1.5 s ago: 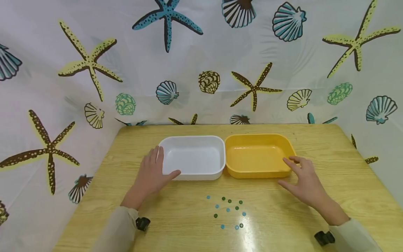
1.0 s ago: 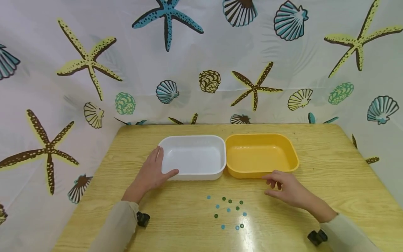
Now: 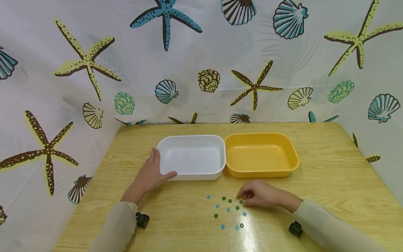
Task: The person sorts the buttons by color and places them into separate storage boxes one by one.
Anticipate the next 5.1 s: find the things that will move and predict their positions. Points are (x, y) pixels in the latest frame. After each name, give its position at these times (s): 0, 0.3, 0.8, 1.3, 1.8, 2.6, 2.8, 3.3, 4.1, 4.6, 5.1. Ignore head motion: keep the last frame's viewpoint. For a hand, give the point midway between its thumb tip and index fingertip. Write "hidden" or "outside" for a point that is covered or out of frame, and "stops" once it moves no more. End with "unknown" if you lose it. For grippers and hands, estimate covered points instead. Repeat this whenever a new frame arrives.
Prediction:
small dark green button: (241, 202) (241, 202) (243, 201) (243, 202) (242, 196) (236, 170) (232, 164) (224, 153) (219, 143) (217, 142) (214, 151)
right hand: (226, 194) (226, 195) (227, 195) (229, 195) (227, 190) (221, 166) (218, 161) (211, 151) (206, 141) (204, 141) (203, 139)

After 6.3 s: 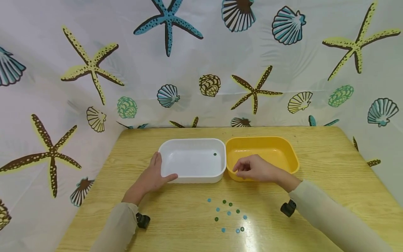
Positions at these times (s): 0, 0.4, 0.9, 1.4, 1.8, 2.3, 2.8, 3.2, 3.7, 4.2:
small dark green button: (242, 229) (242, 229) (242, 229) (242, 229) (242, 229) (242, 229) (243, 228) (244, 227) (243, 206) (241, 187)
right hand: (221, 169) (227, 189) (229, 210) (228, 218) (227, 218) (227, 219) (228, 218) (230, 216) (229, 199) (228, 181)

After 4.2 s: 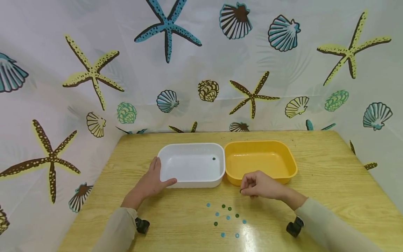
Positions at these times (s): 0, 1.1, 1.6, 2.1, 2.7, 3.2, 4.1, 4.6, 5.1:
small dark green button: (241, 191) (221, 160) (218, 155) (217, 152) (217, 150) (214, 157) stops
right hand: (227, 185) (209, 158) (205, 154) (205, 152) (204, 149) (206, 149) (219, 167) (223, 190) (224, 201)

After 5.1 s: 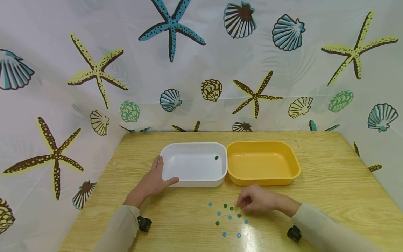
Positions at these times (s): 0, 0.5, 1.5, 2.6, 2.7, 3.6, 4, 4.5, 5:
small dark green button: (239, 216) (239, 216) (239, 215) (241, 211) (241, 210) (235, 175) (230, 165) (224, 161) (220, 159)
right hand: (226, 200) (224, 204) (224, 206) (227, 202) (227, 201) (221, 171) (216, 161) (211, 159) (208, 156)

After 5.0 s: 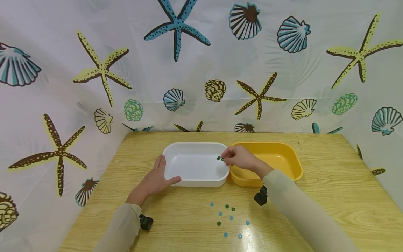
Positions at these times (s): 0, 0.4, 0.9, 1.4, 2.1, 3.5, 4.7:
small dark green button: (223, 159) (221, 155) (220, 153) (217, 165) stops
right hand: (210, 156) (209, 153) (208, 151) (208, 150) (215, 166) (219, 199) (221, 200)

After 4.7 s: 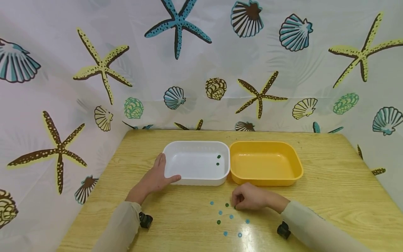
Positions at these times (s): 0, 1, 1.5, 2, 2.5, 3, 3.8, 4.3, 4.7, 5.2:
small dark green button: (235, 207) (236, 191) (233, 183) (228, 173) (221, 166) (218, 160) (213, 155) (213, 154) (212, 169) (212, 169)
right hand: (221, 198) (222, 186) (219, 178) (215, 170) (209, 162) (206, 158) (201, 153) (201, 152) (201, 151) (207, 156)

